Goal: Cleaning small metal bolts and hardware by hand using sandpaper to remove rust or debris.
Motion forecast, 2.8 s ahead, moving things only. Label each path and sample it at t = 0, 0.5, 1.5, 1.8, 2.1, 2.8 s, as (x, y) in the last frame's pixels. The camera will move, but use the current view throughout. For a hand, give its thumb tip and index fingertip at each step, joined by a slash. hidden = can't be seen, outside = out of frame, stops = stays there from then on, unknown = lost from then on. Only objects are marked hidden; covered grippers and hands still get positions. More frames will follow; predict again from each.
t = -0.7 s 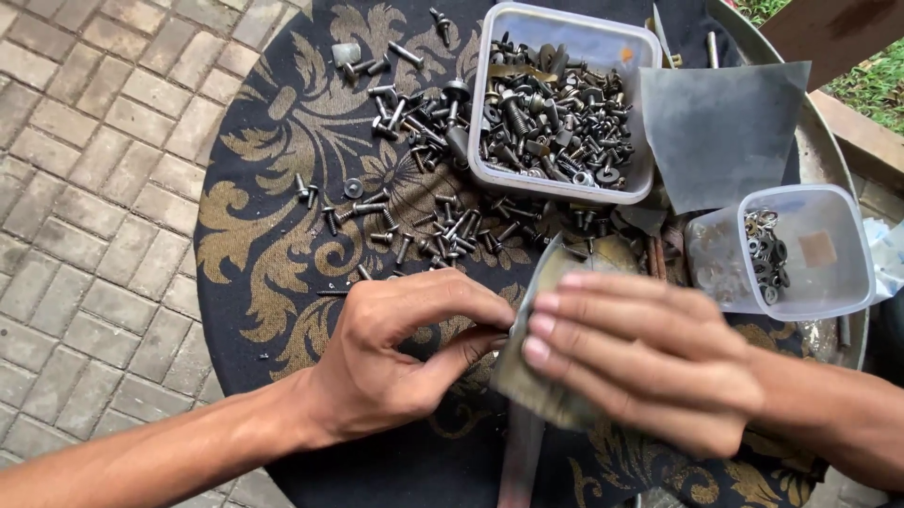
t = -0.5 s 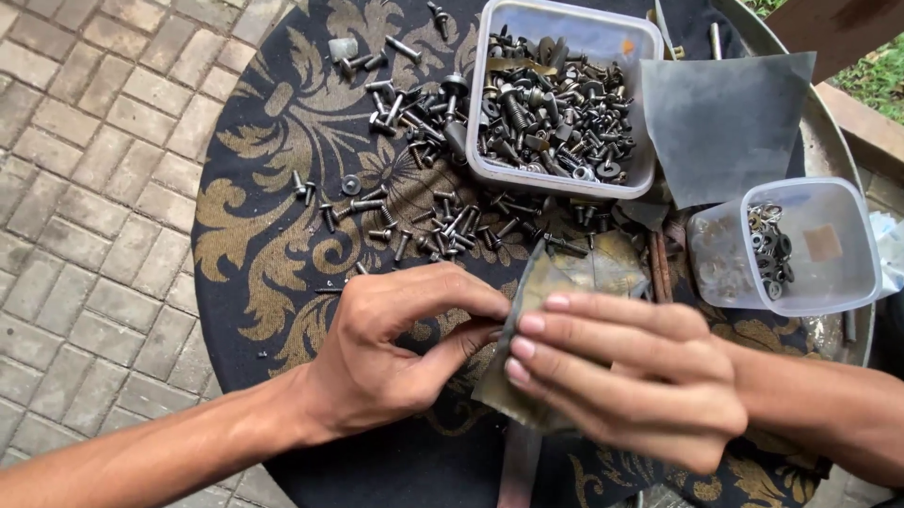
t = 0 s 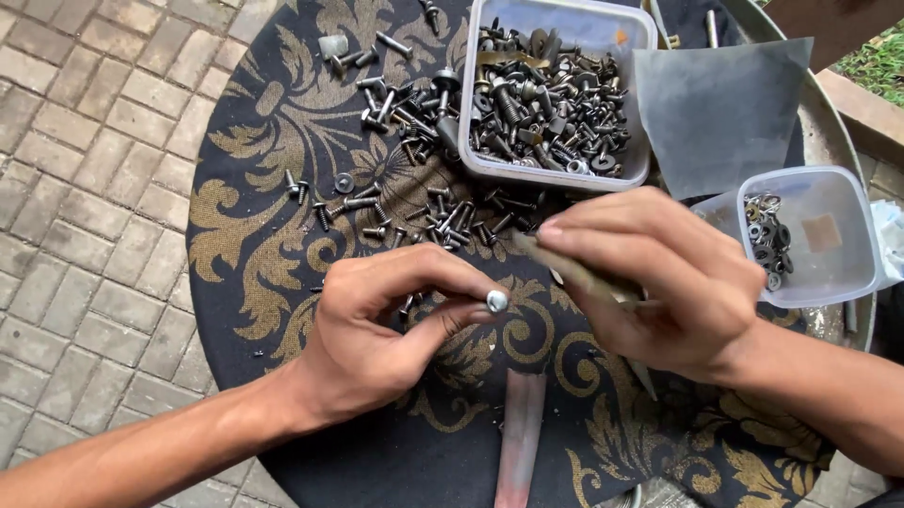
folded dark sandpaper piece: (572, 268) (521, 221) (521, 221) (521, 221) (521, 221) (522, 237)
silver bolt: (496, 301) (511, 306) (505, 297) (518, 281) (533, 235) (458, 322)
left hand: (494, 303)/(494, 300) (498, 316)/(497, 301) (504, 314)/(489, 301) (491, 288)/(498, 278) (466, 220)/(479, 203) (378, 65)/(371, 50)
right hand: (556, 256)/(557, 243) (525, 303)/(510, 286) (508, 303)/(507, 279) (514, 284)/(521, 274) (543, 244)/(548, 222) (525, 281)/(525, 226)

